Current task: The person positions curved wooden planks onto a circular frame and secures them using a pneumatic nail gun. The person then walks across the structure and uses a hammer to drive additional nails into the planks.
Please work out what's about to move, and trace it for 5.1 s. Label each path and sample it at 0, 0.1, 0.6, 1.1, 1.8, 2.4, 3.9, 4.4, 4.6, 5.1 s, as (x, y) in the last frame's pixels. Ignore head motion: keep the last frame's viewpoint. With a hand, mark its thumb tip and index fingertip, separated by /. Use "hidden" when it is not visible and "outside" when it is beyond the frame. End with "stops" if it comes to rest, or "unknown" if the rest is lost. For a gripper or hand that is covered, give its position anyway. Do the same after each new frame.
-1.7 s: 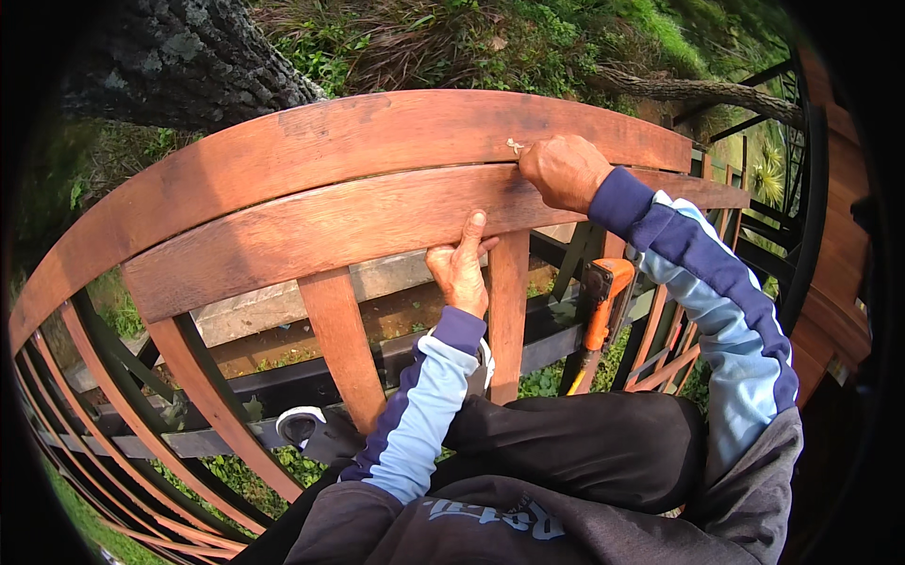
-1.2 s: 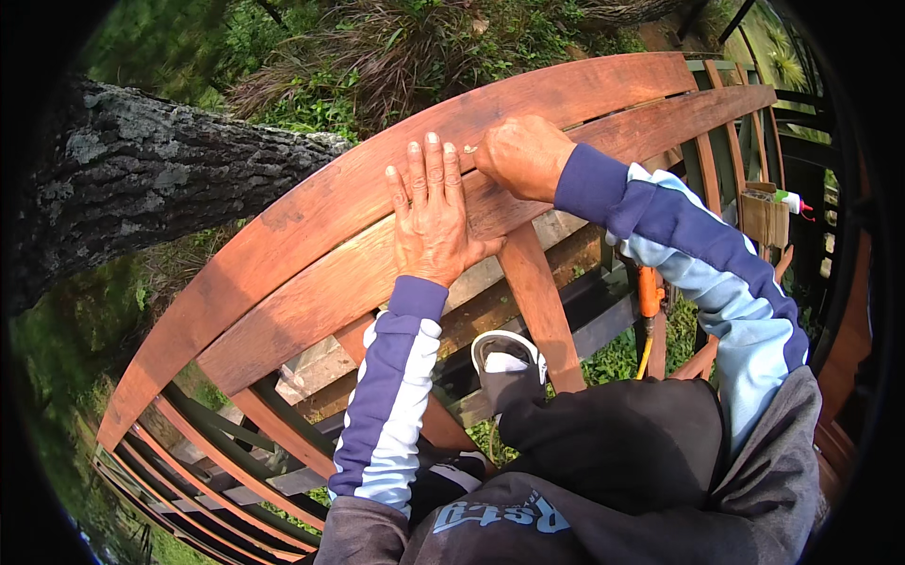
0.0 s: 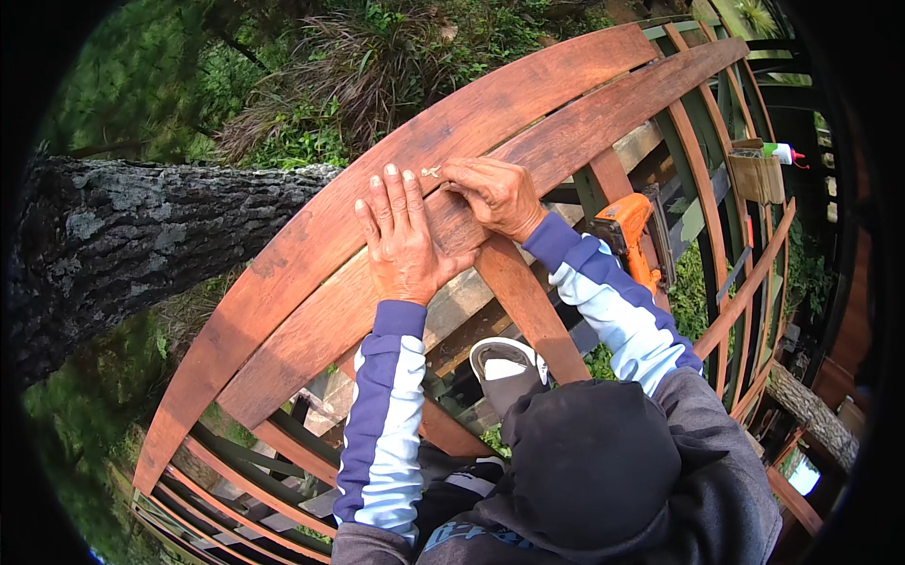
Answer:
orange pneumatic nail gun: (632, 237) (632, 237) (632, 237) (632, 237) (632, 237) (632, 237) (630, 226) (686, 234) (680, 234) (627, 211)
right hand: (459, 184)/(446, 171) (459, 185)/(446, 171) (459, 181)/(445, 166) (512, 180)/(507, 152) (460, 179)/(449, 170) (493, 211)/(490, 185) (623, 246)/(650, 219) (669, 250)/(677, 236) (661, 255)/(668, 241) (612, 243)/(611, 219)

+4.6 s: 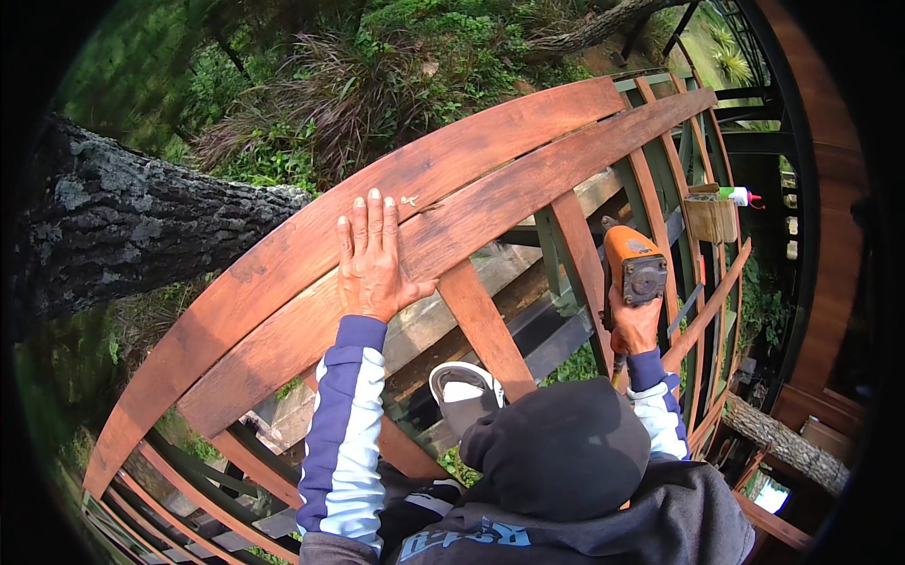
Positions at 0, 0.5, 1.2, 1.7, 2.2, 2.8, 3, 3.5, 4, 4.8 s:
orange pneumatic nail gun: (632, 268) (583, 247) (526, 246) (516, 244) (513, 244) (510, 244) (509, 244) (503, 239) (504, 233) (508, 226)
right hand: (613, 288)/(620, 275) (569, 274)/(569, 253) (520, 276)/(521, 268) (509, 279)/(502, 264) (506, 280)/(498, 267) (501, 280)/(494, 269) (502, 280)/(495, 268) (496, 274)/(489, 265) (491, 268)/(487, 256) (499, 260)/(494, 253)

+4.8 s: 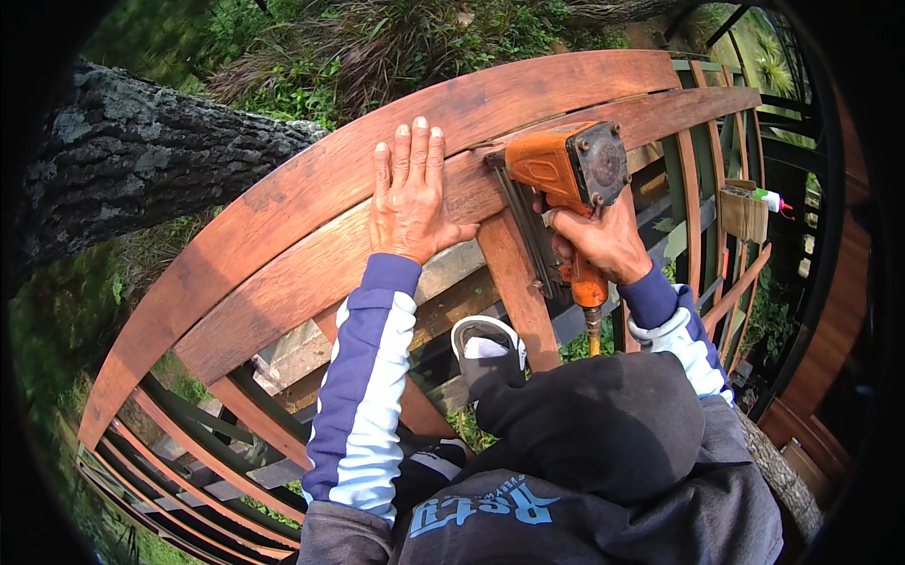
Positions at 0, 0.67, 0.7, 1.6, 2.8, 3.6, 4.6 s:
orange pneumatic nail gun: (566, 178) (584, 200) (583, 201) (553, 215) (565, 213) (564, 228) (553, 236)
right hand: (552, 213)/(548, 205) (570, 231)/(564, 220) (571, 235)/(564, 223) (546, 255)/(535, 233) (553, 245)/(550, 229) (557, 266)/(553, 247) (542, 268)/(537, 245)

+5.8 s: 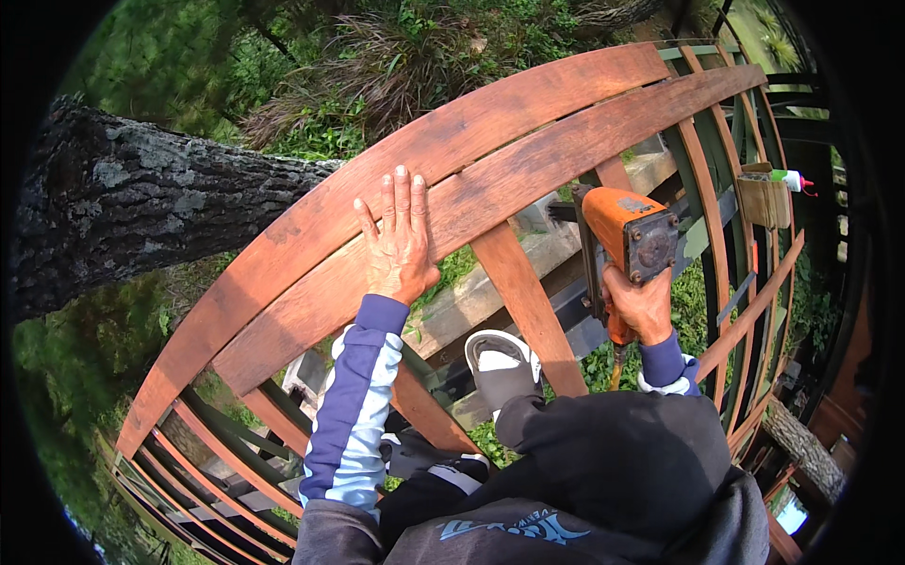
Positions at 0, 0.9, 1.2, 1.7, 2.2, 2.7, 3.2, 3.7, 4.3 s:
orange pneumatic nail gun: (624, 240) (695, 316) (712, 407) (796, 500) (804, 345) (774, 286) (731, 253) (699, 245) (704, 235)
left hand: (419, 251)/(417, 179) (393, 303)/(332, 223) (382, 299)/(348, 216) (368, 299)/(340, 217) (347, 312)/(315, 228) (342, 315)/(309, 234) (334, 327)/(298, 242) (328, 330)/(291, 242) (421, 232)/(395, 215)
right hand: (606, 267)/(610, 254) (675, 347)/(680, 325) (690, 433)/(698, 418) (769, 526)/(784, 506) (795, 362)/(798, 354) (769, 293)/(770, 282) (729, 258)/(733, 246) (695, 257)/(717, 243) (693, 244)/(718, 235)

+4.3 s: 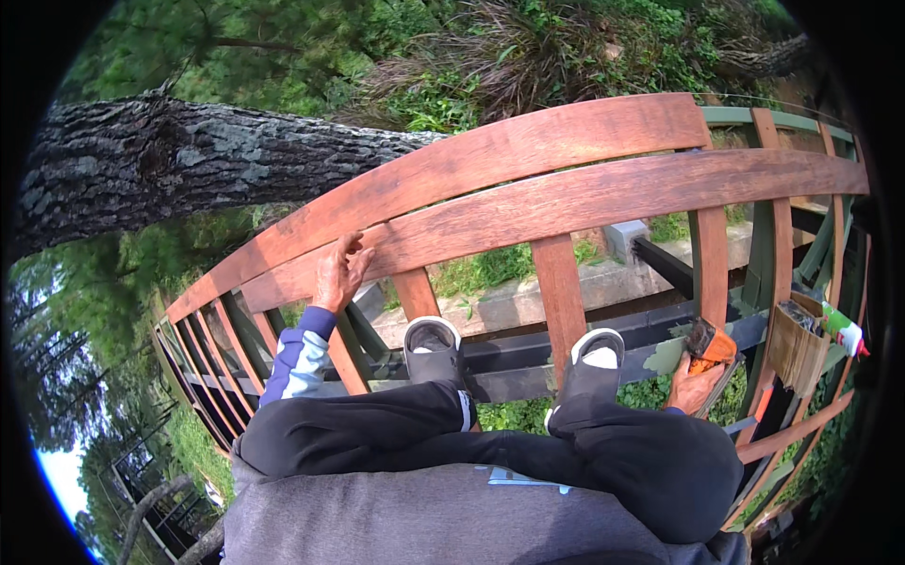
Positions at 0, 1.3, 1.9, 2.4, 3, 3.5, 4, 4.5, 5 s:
long reddish-brown wooden plank: (537, 206) (537, 206) (537, 206) (537, 206) (537, 206) (653, 192) (652, 200) (662, 201) (662, 204)
small thin metal spacer: hidden (354, 223) (312, 130) (678, 150) (693, 151) stops
left hand: (370, 253)/(359, 235) (356, 218)/(357, 208) (317, 128)/(336, 124) (679, 136)/(679, 132) (695, 139)/(693, 132) (693, 141)/(692, 134) (687, 153)/(692, 144) stops
right hand: (689, 355)/(724, 360) (696, 358)/(732, 364) (691, 363)/(728, 370) (697, 241)/(712, 225) (705, 223)/(719, 211) (753, 205)/(743, 202) (756, 199)/(736, 195) (762, 220)/(741, 204) (763, 213)/(740, 194)

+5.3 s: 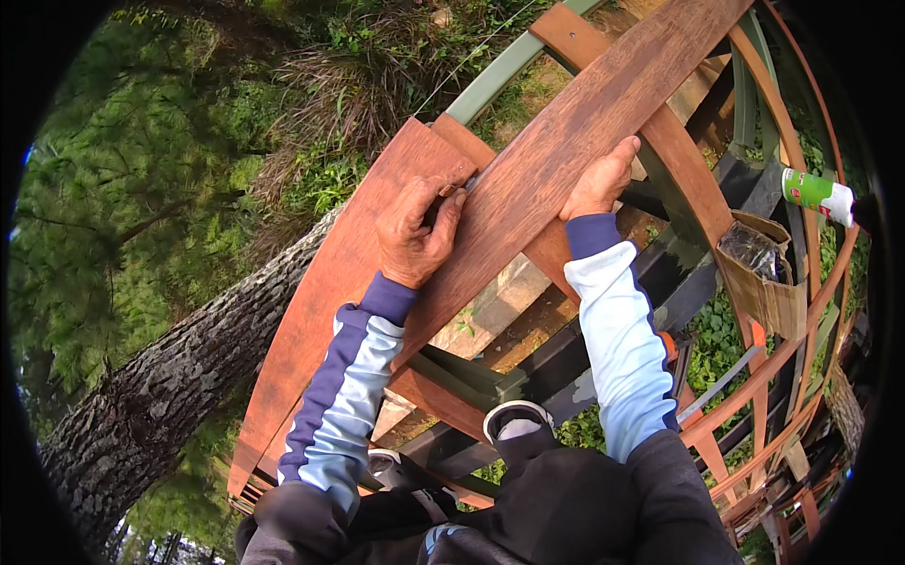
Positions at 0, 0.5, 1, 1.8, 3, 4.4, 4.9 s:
long reddish-brown wooden plank: (488, 230) (492, 225) (499, 218) (506, 209) (499, 187) (482, 219) (479, 223)
left hand: (458, 197)/(456, 180) (459, 192)/(460, 176) (466, 190)/(458, 172) (466, 183)/(464, 170) (447, 180)/(450, 171) (465, 185)/(457, 170) (468, 192)/(460, 168)
right hand: (640, 141)/(608, 126) (640, 137)/(606, 125) (635, 137)/(606, 126) (641, 136)/(607, 129) (620, 128)/(584, 124) (626, 124)/(590, 121) (631, 126)/(595, 125)

